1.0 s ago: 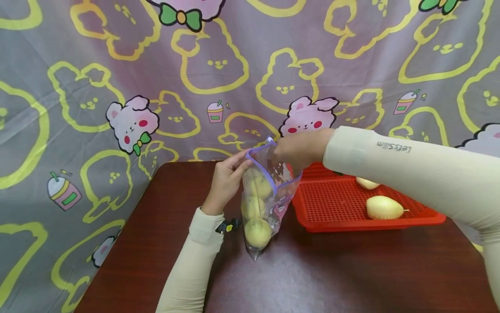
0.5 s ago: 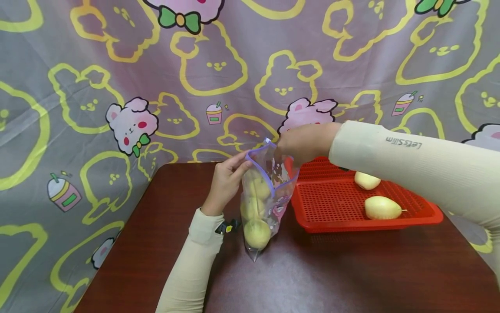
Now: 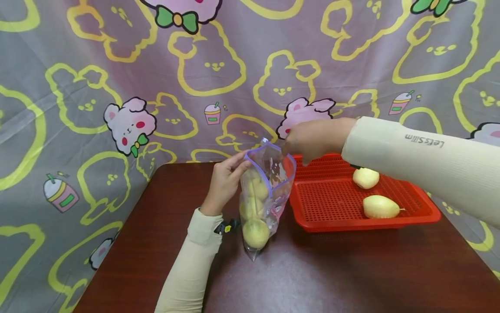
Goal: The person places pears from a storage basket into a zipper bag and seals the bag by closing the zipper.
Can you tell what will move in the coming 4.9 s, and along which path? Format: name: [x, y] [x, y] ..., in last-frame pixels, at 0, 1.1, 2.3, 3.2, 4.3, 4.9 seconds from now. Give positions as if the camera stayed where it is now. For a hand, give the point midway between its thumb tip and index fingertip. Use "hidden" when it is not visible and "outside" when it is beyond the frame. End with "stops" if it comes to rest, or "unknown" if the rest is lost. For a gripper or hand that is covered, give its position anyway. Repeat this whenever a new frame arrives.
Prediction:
right hand: [295, 162] [328, 166] [348, 182] [358, 195] [368, 202] [372, 205]

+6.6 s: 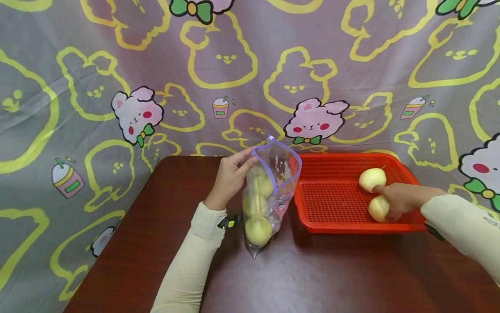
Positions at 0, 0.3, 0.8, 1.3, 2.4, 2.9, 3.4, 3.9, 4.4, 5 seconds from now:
oblong yellow pear: [380, 209] [381, 205] [380, 206] [377, 206] [381, 204] [382, 197] [378, 192] [372, 185] [367, 179] [355, 164]
right hand: [379, 208] [380, 207] [376, 206] [371, 206] [378, 206] [379, 198] [376, 193] [371, 189] [367, 183] [353, 166]

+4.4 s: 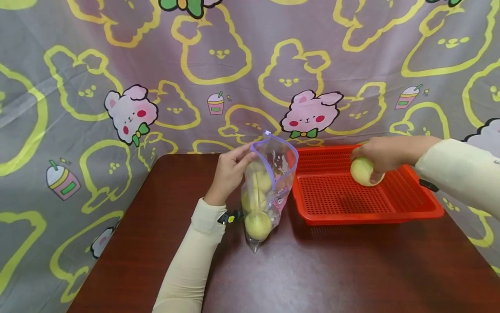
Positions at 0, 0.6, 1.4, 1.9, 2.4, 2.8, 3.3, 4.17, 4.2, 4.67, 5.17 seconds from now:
oblong yellow pear: [363, 171] [351, 157] [336, 144] [324, 141] [309, 137] [298, 135] [283, 142] [275, 153] [275, 153] [274, 160] [269, 168]
right hand: [363, 175] [349, 159] [334, 147] [323, 144] [309, 139] [299, 136] [283, 143] [274, 154] [273, 155] [270, 162] [262, 169]

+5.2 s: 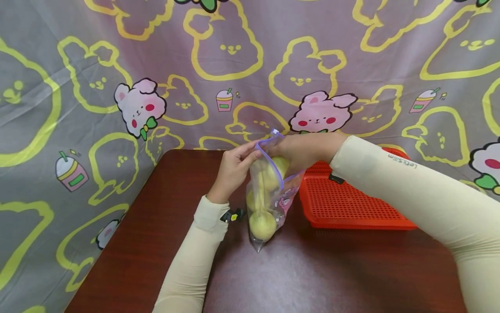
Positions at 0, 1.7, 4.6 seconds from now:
oblong yellow pear: [278, 169] [269, 192] [269, 184]
right hand: [270, 169] [263, 192] [283, 195]

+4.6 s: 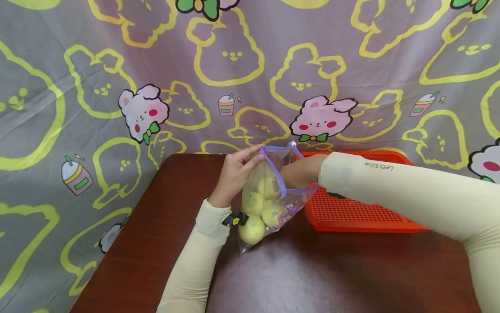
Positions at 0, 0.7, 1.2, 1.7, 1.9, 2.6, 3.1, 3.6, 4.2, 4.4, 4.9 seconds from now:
right hand: [283, 199] [287, 189] [289, 186] [302, 180] [307, 175] [325, 172] [343, 177] [356, 173] [358, 175] [363, 176] [368, 175]

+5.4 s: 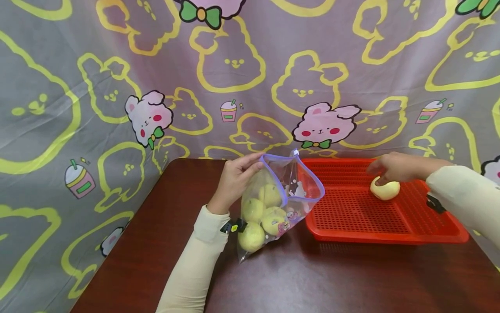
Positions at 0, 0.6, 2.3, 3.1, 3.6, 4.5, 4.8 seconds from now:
round yellow pear: [385, 188] [384, 187] hidden [371, 189] [365, 188] stops

